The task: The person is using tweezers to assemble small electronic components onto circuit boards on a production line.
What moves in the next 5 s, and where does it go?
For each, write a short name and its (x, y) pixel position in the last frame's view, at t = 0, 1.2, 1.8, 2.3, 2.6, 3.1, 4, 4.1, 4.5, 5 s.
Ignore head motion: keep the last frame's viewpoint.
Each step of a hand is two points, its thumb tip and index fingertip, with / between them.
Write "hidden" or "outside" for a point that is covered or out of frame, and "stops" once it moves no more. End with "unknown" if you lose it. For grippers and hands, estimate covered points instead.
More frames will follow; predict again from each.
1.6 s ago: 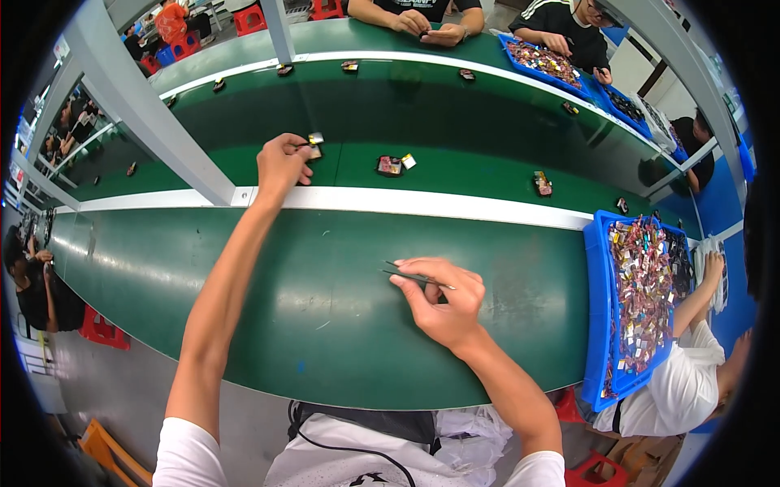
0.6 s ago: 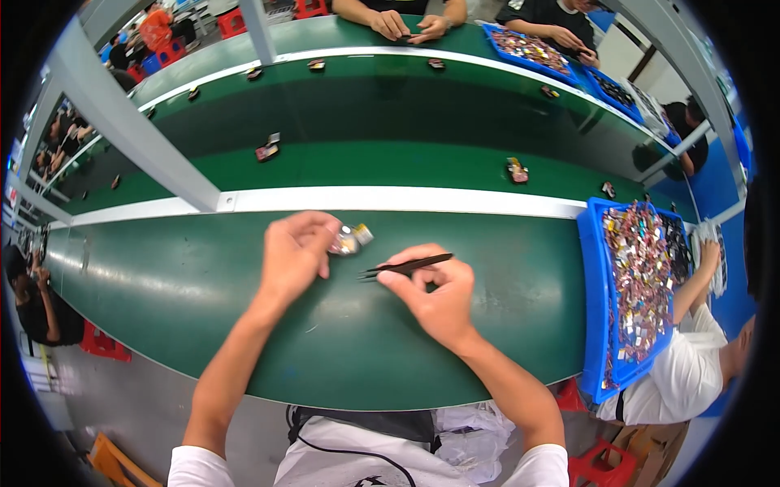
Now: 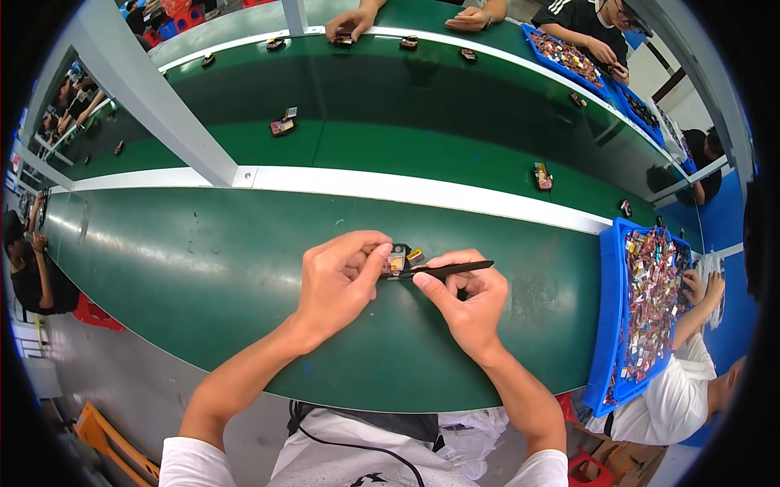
black tweezers: (444, 269) (477, 280) (485, 287) (499, 285) (496, 296) (510, 304) (507, 286) (499, 289) (503, 286) (509, 286)
small black casing with circuit board and battery: (397, 261) (446, 267) (467, 269) (480, 273) (488, 274) (506, 276) (431, 137) (399, 120) (434, 123) (434, 123)
left hand: (384, 248)/(387, 243) (414, 253)/(424, 249) (426, 256)/(434, 248) (432, 261)/(442, 252) (439, 262)/(447, 251) (458, 269)/(462, 253) (363, 133)/(358, 129) (346, 117)/(337, 110) (497, 175)/(473, 180) (497, 169)/(477, 178)
right hand: (421, 276)/(432, 266) (449, 280)/(461, 276) (458, 287)/(470, 284) (469, 289)/(482, 280) (469, 295)/(483, 288) (483, 296)/(492, 296) (484, 282)/(499, 278) (480, 283)/(495, 280) (480, 282)/(494, 278) (490, 283)/(503, 277)

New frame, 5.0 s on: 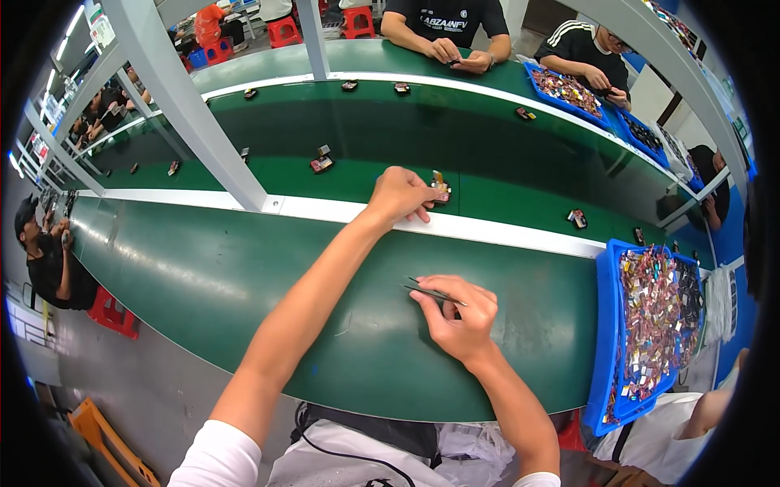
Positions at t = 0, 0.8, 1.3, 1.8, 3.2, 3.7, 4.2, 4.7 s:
black tweezers: (435, 295) (469, 285) (478, 287) (479, 285) (488, 301) (489, 303) (493, 307) (494, 318)
small black casing with circuit board and battery: (439, 189) (430, 273) (449, 273) (457, 278) (469, 286) stops
left hand: (442, 195)/(425, 203) (412, 272)/(416, 265) (423, 270)/(425, 264) (427, 276)/(431, 268) (439, 276)/(447, 276) (439, 277)/(448, 277) (443, 277)/(451, 276) (454, 295)/(454, 282)
right hand: (419, 292)/(427, 286) (448, 291)/(459, 283) (460, 291)/(471, 283) (459, 291)/(467, 282) (465, 302)/(476, 298) (466, 306)/(476, 298) (469, 308)/(479, 302) (470, 311)/(477, 311)

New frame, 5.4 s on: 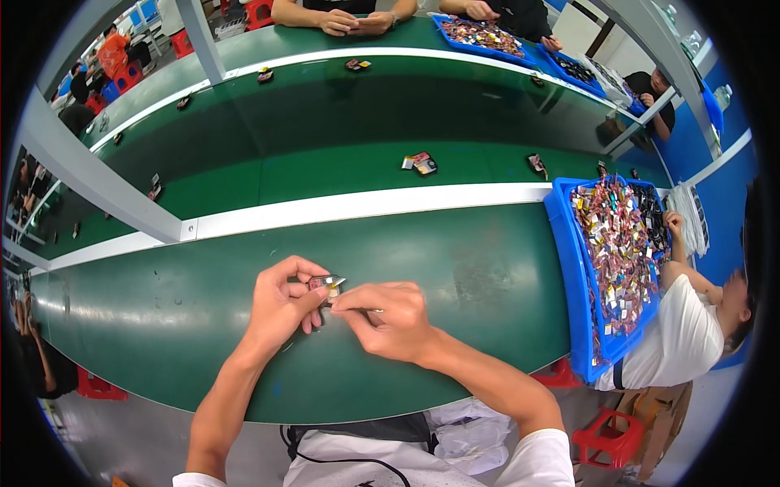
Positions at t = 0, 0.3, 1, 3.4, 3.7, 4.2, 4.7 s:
black tweezers: (363, 309) (367, 285) (329, 290) (308, 281) stops
small black casing with circuit board and battery: (325, 289) (300, 236) (158, 227) stops
small black casing with circuit board and battery: (422, 163) (422, 163) (373, 180) (257, 288) stops
left hand: (325, 289)/(325, 278) (296, 232)/(295, 222) (369, 162)/(367, 157) (267, 284)/(272, 278) (264, 284)/(269, 277) stops
right hand: (345, 307)/(343, 306) (351, 287)/(356, 282) (320, 292)/(325, 285) (293, 291)/(298, 282) stops

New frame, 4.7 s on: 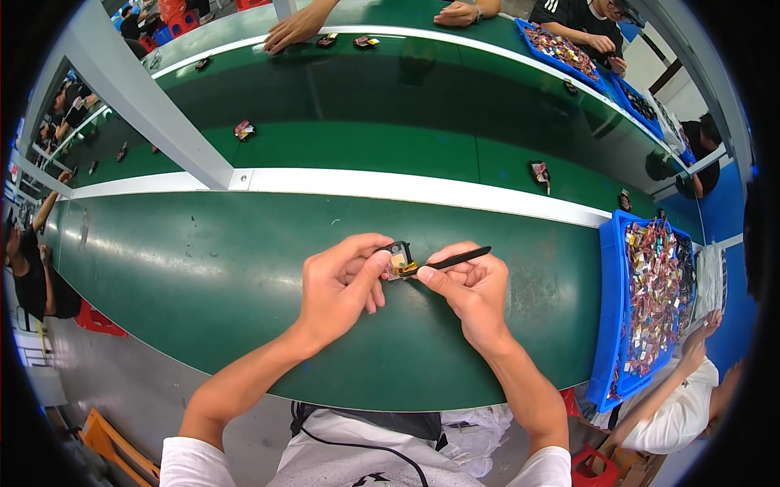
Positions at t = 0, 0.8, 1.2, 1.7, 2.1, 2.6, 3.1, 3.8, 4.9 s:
black tweezers: (448, 262) (438, 282) (435, 282) (435, 281) (424, 287) (427, 291) (423, 297) (425, 291) (451, 233)
small black casing with circuit board and battery: (399, 261) (393, 269) (389, 267) (386, 267) (383, 267) (382, 265) (382, 263) (372, 255) (251, 136)
left hand: (383, 257)/(389, 244) (377, 250)/(394, 250) (374, 248)/(391, 248) (372, 249)/(386, 250) (368, 248)/(383, 249) (376, 264)/(386, 245) (374, 261)/(383, 248) (360, 242)/(367, 232) (566, 153)/(525, 117)
right hand: (424, 272)/(431, 258) (410, 282)/(419, 277) (406, 282)/(417, 277) (405, 282)/(415, 275) (399, 286)/(408, 281) (399, 285)/(403, 284) (396, 287)/(397, 287) (394, 279)/(399, 275) (426, 237)/(435, 230)

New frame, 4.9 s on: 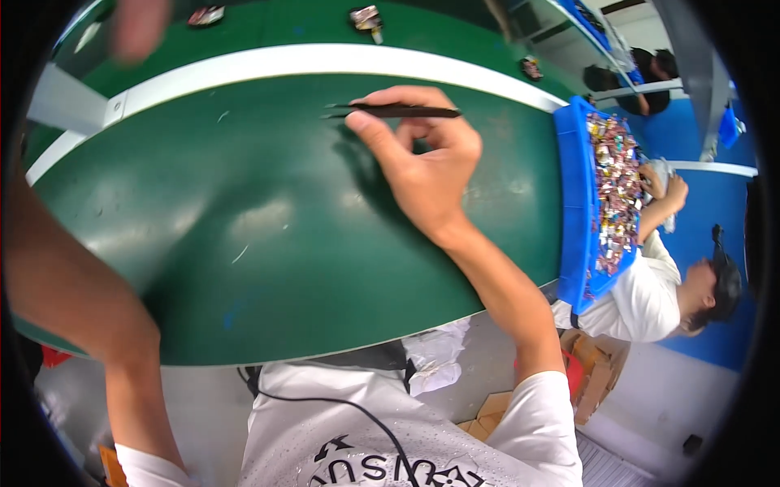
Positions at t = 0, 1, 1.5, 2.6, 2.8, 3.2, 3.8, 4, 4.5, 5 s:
black tweezers: (396, 111) (395, 132) (382, 127) (376, 158) (378, 156) (384, 153) (385, 155) (391, 150) (390, 152) (403, 163)
small black casing with circuit board and battery: (366, 19) (366, 19) (327, 36) (300, 142) (314, 154) (315, 159) (323, 162) (327, 162) (326, 164) (336, 166)
right hand: (361, 120)/(373, 109) (360, 141)/(373, 125) (353, 137)/(363, 122) (349, 171)/(359, 153) (352, 168)/(363, 150) (357, 162)/(368, 148) (355, 169)/(365, 152) (361, 166)/(369, 149) (360, 169)/(368, 151) (367, 168)/(384, 157)

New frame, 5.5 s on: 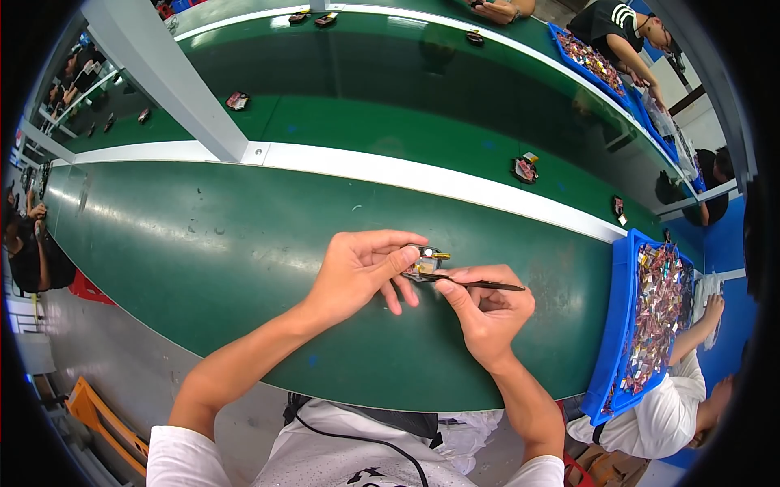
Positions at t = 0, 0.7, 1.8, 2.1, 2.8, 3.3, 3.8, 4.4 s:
black tweezers: (473, 282) (473, 283) (462, 315) (450, 327) (455, 322) (451, 322) (448, 316) (449, 292)
small black casing with circuit board and battery: (423, 264) (421, 262) (420, 265) (415, 264) (417, 261) (416, 265) (414, 260) (338, 103)
left hand: (414, 250)/(425, 244) (411, 250)/(422, 243) (413, 263)/(423, 243) (410, 266)/(417, 241) (409, 254)/(417, 246) (411, 256)/(418, 249) (408, 254)/(413, 245) (327, 87)/(318, 87)
right hand: (443, 280)/(457, 278) (441, 282)/(456, 277) (430, 293)/(437, 296) (432, 302)/(426, 297) (431, 294)/(429, 292) (431, 297)/(427, 295) (426, 289)/(425, 291) (430, 283)/(439, 282)

